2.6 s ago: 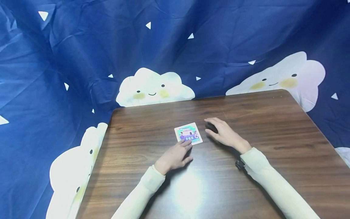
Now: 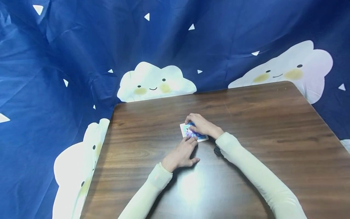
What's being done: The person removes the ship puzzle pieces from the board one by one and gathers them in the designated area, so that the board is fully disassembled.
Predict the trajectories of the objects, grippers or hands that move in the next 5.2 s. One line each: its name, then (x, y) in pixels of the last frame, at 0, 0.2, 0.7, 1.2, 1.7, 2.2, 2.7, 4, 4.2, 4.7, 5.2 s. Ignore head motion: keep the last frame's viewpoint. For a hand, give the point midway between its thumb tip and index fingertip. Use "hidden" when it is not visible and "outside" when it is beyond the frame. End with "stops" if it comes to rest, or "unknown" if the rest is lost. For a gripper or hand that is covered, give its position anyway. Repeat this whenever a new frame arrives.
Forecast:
teal and white corner puzzle piece: (185, 128) (186, 128) (185, 128) (186, 128) (185, 128) (186, 128) (193, 123) (210, 118) stops
right hand: (191, 126) (191, 126) (191, 126) (191, 126) (190, 127) (190, 127) (196, 122) (214, 116) stops

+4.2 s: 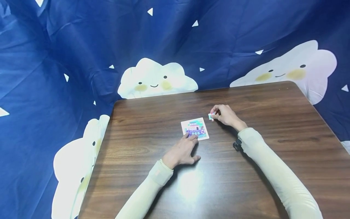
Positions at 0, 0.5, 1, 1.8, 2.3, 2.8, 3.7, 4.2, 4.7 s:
right hand: (215, 115) (217, 115) (216, 114) (204, 112) (197, 119) (194, 125) (195, 125) (195, 125) (197, 122)

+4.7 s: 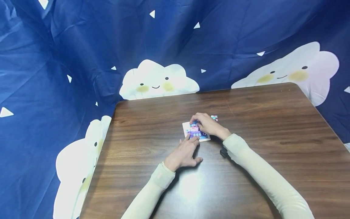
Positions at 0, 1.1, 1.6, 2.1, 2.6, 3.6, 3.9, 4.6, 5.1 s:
blue and pink ship cabin puzzle piece: (194, 125) (206, 118) (215, 116) (223, 114) (224, 116) stops
right hand: (198, 123) (210, 115) (219, 114) (227, 111) (229, 114) (228, 116) (229, 115) (221, 111) (208, 117)

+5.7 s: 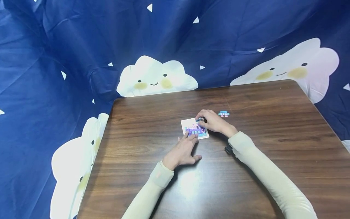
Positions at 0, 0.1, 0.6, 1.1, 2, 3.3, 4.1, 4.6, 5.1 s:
turquoise corner puzzle piece: (200, 122) (200, 121) (201, 122) (201, 122) (202, 122) (200, 123) (204, 118) (209, 116) (218, 113)
right hand: (201, 121) (201, 122) (201, 125) (202, 125) (202, 125) (202, 124) (207, 116) (213, 114) (223, 111)

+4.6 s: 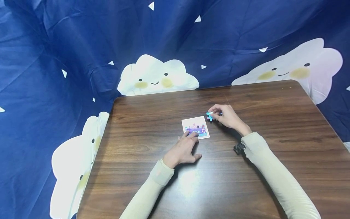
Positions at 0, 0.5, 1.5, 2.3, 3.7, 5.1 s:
turquoise corner puzzle piece: (210, 116) (219, 113) (234, 112) (235, 113) stops
left hand: (203, 148) (203, 147) (203, 148) (205, 150) (207, 153) (206, 155)
right hand: (213, 113) (224, 111) (239, 109) (240, 111) (210, 114) (195, 124)

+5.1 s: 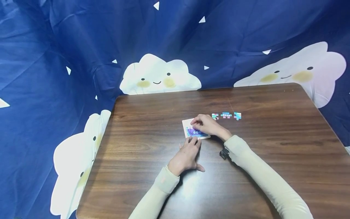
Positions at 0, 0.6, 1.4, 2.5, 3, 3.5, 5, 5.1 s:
purple ship bow puzzle piece: (190, 130) (190, 130) (191, 130) (201, 126) (210, 124) (215, 126) stops
right hand: (196, 125) (196, 127) (196, 127) (207, 123) (215, 121) (220, 124) (219, 121) (218, 120)

